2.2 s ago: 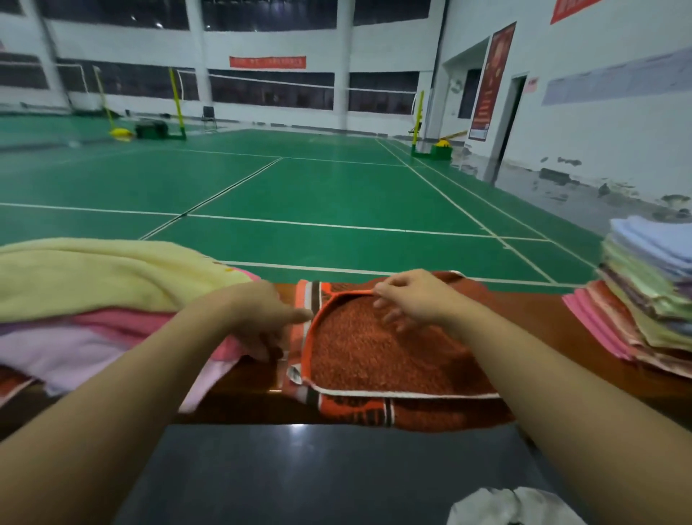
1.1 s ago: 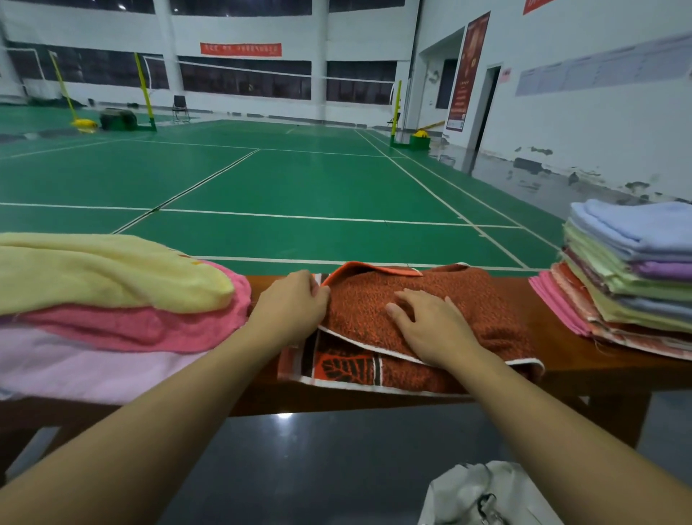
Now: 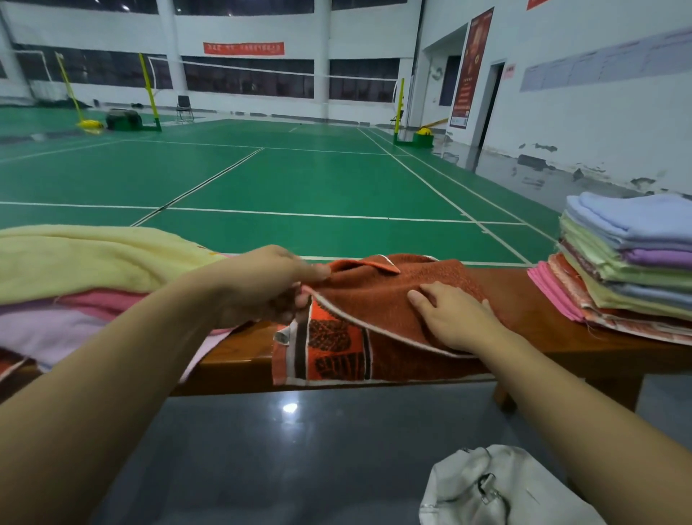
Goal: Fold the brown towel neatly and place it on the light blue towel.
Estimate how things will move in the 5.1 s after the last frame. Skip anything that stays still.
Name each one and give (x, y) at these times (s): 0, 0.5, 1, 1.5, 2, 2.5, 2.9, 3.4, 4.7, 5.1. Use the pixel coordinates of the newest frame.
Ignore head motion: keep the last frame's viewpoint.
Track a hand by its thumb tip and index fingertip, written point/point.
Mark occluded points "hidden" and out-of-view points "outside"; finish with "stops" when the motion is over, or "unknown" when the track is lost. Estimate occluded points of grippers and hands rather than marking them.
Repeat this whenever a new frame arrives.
brown towel with orange trim: (387, 322) (383, 323) (380, 331) (379, 342) (372, 337) (367, 336) (363, 334) (369, 327) (370, 312) (367, 265)
left hand: (332, 272)/(320, 291) (293, 354)/(270, 357) (354, 306)/(344, 288) (345, 275)/(335, 284) (322, 264)/(328, 267) (304, 270)/(307, 252) (294, 264)/(287, 251) (330, 315)/(337, 290) (301, 283)/(304, 271) (299, 222)/(301, 218)
right hand: (409, 289)/(419, 285) (402, 290)/(413, 278) (373, 307)/(378, 312) (378, 271)/(380, 267) (375, 241)/(365, 251) (379, 270)/(380, 267) (379, 288)/(380, 267) (415, 314)/(400, 285) (425, 265)/(428, 266) (428, 230)/(430, 230)

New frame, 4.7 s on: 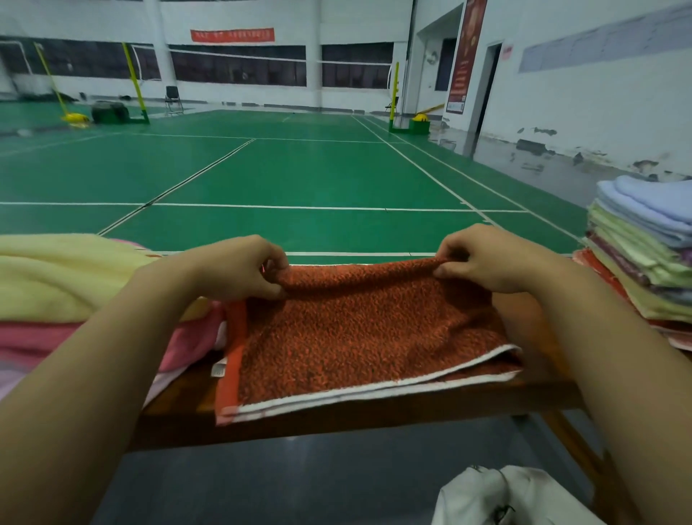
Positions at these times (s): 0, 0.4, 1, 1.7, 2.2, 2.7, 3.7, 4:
brown towel with orange trim: (368, 330) (362, 272) (371, 317) (400, 310) (431, 299) (343, 309) (370, 285) (393, 237)
left hand: (282, 296)/(286, 282) (277, 221)/(280, 216) (303, 300)/(294, 303) (402, 311)/(385, 281) (430, 305)/(413, 275) (277, 251)/(267, 274) (336, 263)/(305, 269) (352, 230)/(373, 258)
right hand: (433, 271)/(437, 272) (437, 227)/(439, 228) (449, 284)/(465, 300) (464, 275)/(479, 284) (493, 239)/(481, 225) (318, 234)/(327, 226) (390, 242)/(390, 254) (410, 195)/(401, 211)

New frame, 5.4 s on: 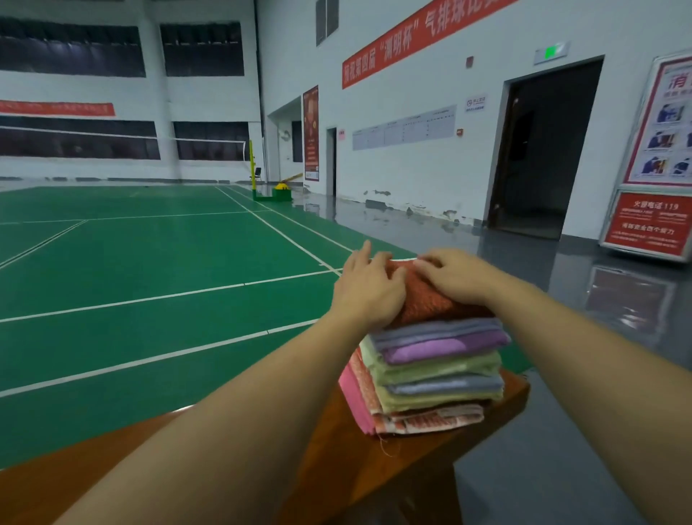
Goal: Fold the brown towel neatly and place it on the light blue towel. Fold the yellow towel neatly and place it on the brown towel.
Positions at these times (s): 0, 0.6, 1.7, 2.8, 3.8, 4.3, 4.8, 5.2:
brown towel with orange trim: (427, 298) (430, 277) stops
left hand: (400, 266)/(387, 255) (293, 276)/(282, 259) unknown
right hand: (416, 262)/(416, 265) (324, 266)/(326, 244) outside (226, 412)/(251, 397) (195, 382)/(182, 418) outside/(89, 484) (84, 487)/(110, 488) (228, 316)/(240, 326)

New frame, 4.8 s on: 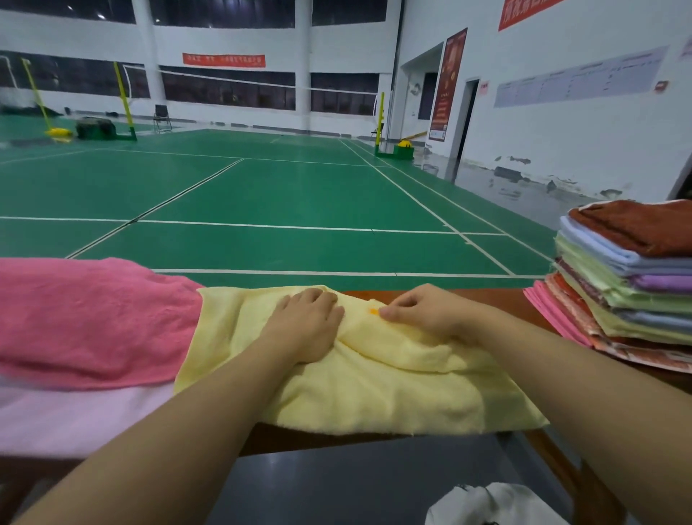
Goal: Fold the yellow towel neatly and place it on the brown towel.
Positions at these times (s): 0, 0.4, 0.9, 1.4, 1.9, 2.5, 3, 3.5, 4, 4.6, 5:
yellow towel with stripes: (357, 363) (381, 355) (377, 356) (379, 360) (388, 365) (383, 366) (381, 363) (380, 362) (373, 368) (392, 362) (426, 357)
left hand: (341, 301)/(335, 301) (337, 297)/(328, 281) (329, 302)/(320, 307) (331, 314)/(326, 311) (327, 319)/(318, 310) (306, 321)/(297, 301) (306, 321)/(297, 301) (324, 319)/(319, 296) (415, 347)/(390, 312) (469, 338)/(441, 308) (407, 268)/(405, 286)
right hand: (376, 308)/(379, 318) (475, 217)/(477, 229) (516, 316)/(523, 319) (513, 282)/(534, 291) (546, 312)/(550, 302) (490, 302)/(498, 299) (511, 315)/(527, 313) (526, 263)/(511, 242) (515, 282)/(506, 259) (529, 271)/(532, 253) (504, 220)/(506, 215)

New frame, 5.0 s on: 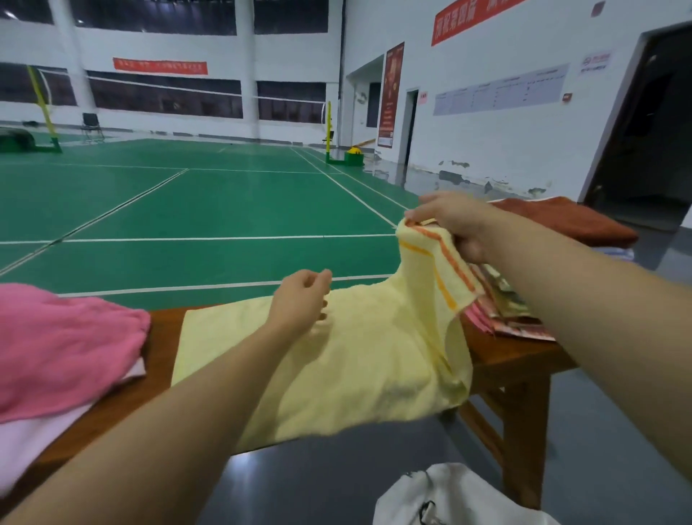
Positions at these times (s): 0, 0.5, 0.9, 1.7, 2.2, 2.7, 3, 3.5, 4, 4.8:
yellow towel with stripes: (346, 352) (283, 378) (277, 372) (283, 370) (302, 369) (311, 365) (306, 365) (301, 372) stops
left hand: (326, 270)/(328, 287) (216, 287)/(208, 321) (222, 310)/(195, 333) (166, 348)/(196, 324) (284, 439)/(288, 404) (282, 423)/(287, 399) (275, 439)/(278, 431) (268, 343)/(269, 323) (259, 331)/(231, 307) (227, 307)/(261, 294)
right hand: (404, 220)/(407, 215) (235, 278)/(230, 283) (235, 275)/(227, 287) (269, 297)/(265, 316) (295, 381)/(303, 372) (322, 364)/(328, 361) (312, 327)/(322, 338) (324, 308)/(318, 314) (322, 306)/(325, 293) (326, 308)/(331, 293)

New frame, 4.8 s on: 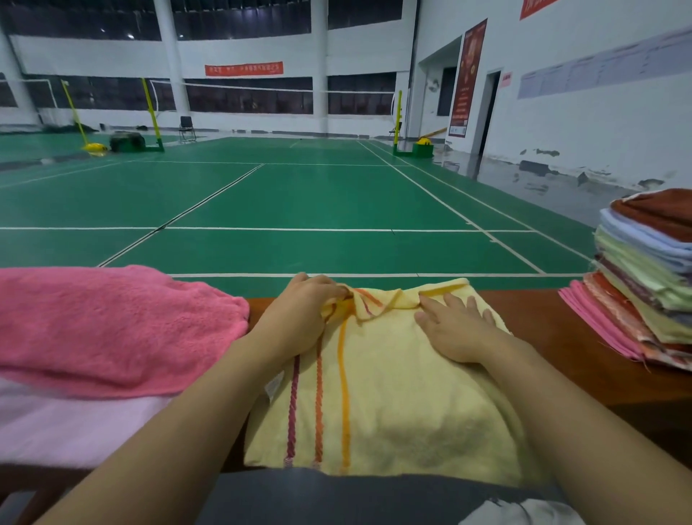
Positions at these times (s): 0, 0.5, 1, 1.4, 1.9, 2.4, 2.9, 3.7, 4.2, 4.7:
yellow towel with stripes: (389, 379) (387, 378) (391, 379) (400, 377) (405, 380) (403, 378) (400, 378) (394, 376) (391, 369) (390, 368)
left hand: (320, 301)/(353, 290) (311, 302)/(297, 295) (347, 305)/(332, 288) (375, 345)/(365, 312) (369, 346)/(361, 312) (368, 346)/(361, 311) (366, 339)/(349, 303) (359, 345)/(334, 303) (319, 328)/(310, 310) (308, 338)/(304, 331)
right hand: (419, 310)/(422, 293) (411, 310)/(413, 289) (429, 306)/(437, 294) (450, 304)/(452, 298) (463, 285)/(467, 294) (476, 270)/(465, 267) (447, 271)/(444, 255) (436, 344)/(427, 302) (440, 332)/(428, 313) (445, 330)/(440, 326)

